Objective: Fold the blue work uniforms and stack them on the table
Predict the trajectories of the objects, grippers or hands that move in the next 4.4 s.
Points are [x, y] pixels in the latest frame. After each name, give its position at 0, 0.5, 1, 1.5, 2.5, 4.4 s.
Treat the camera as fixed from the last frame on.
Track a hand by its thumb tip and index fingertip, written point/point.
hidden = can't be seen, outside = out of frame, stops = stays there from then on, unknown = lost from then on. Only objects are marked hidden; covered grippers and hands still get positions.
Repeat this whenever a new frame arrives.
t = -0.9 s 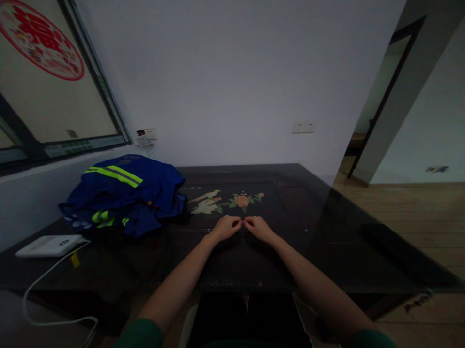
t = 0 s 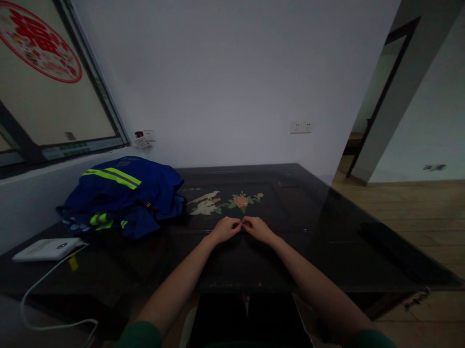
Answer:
blue work shirt with reflective stripes: [125, 187] [125, 187] [125, 187] [125, 187] [125, 187] [149, 184]
left hand: [241, 225]/[240, 232] [241, 225]/[240, 232] [241, 226]/[240, 232] [241, 225]/[240, 232] [241, 225]/[240, 232] [187, 179]/[183, 175]

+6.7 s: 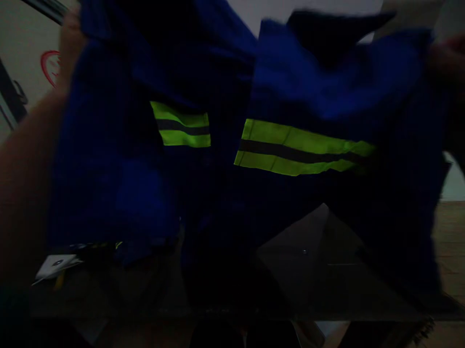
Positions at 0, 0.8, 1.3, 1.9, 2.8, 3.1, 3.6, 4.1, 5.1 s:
blue work shirt with reflective stripes: hidden [250, 273] [254, 289] [253, 291] [248, 289] [245, 278] [248, 275] [247, 277] [247, 280]

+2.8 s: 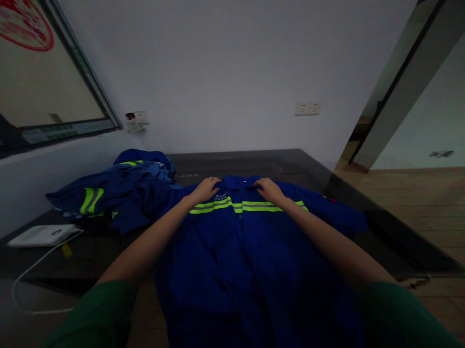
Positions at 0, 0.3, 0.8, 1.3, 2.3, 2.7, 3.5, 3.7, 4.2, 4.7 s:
blue work shirt with reflective stripes: [251, 251] [247, 241] [251, 239] [249, 240] [249, 243] [249, 232] [248, 231] [247, 229] stops
left hand: [217, 191]/[221, 182] [237, 191]/[242, 187] [243, 184]/[243, 184] [239, 196]/[240, 189] [181, 189]/[181, 190] [181, 175]/[182, 177] [220, 185]/[221, 180] [227, 181]/[226, 177] stops
right hand: [258, 190]/[254, 186] [246, 191]/[243, 189] [250, 178]/[248, 177] [245, 187]/[244, 186] [287, 186]/[288, 185] [287, 175]/[285, 171] [278, 177]/[278, 175] [265, 176]/[264, 178] [263, 179]/[262, 176] [257, 180]/[258, 176]

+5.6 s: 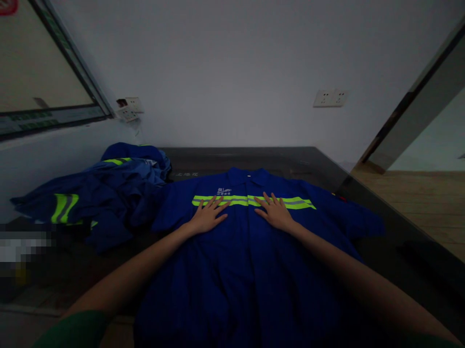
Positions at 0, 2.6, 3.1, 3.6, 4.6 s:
blue work shirt with reflective stripes: [251, 244] [254, 297] [256, 255] [256, 263] [256, 262]
left hand: [227, 215]/[230, 202] outside/[52, 342] outside outside outside/[241, 343]

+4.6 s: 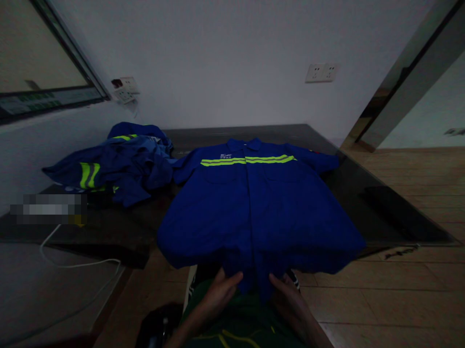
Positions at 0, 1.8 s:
left hand: [241, 274]/[241, 257] [247, 276]/[252, 276]
right hand: [269, 270]/[263, 261] [260, 259]/[264, 247]

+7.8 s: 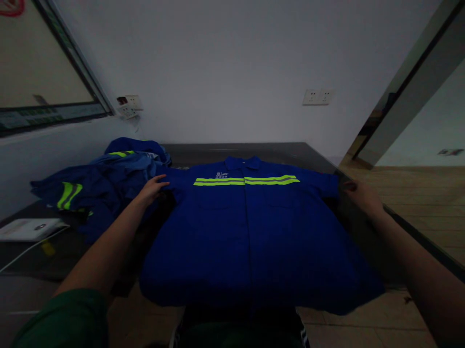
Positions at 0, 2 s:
blue work shirt with reflective stripes: [248, 230] [262, 228]
left hand: [172, 183]/[168, 175] outside

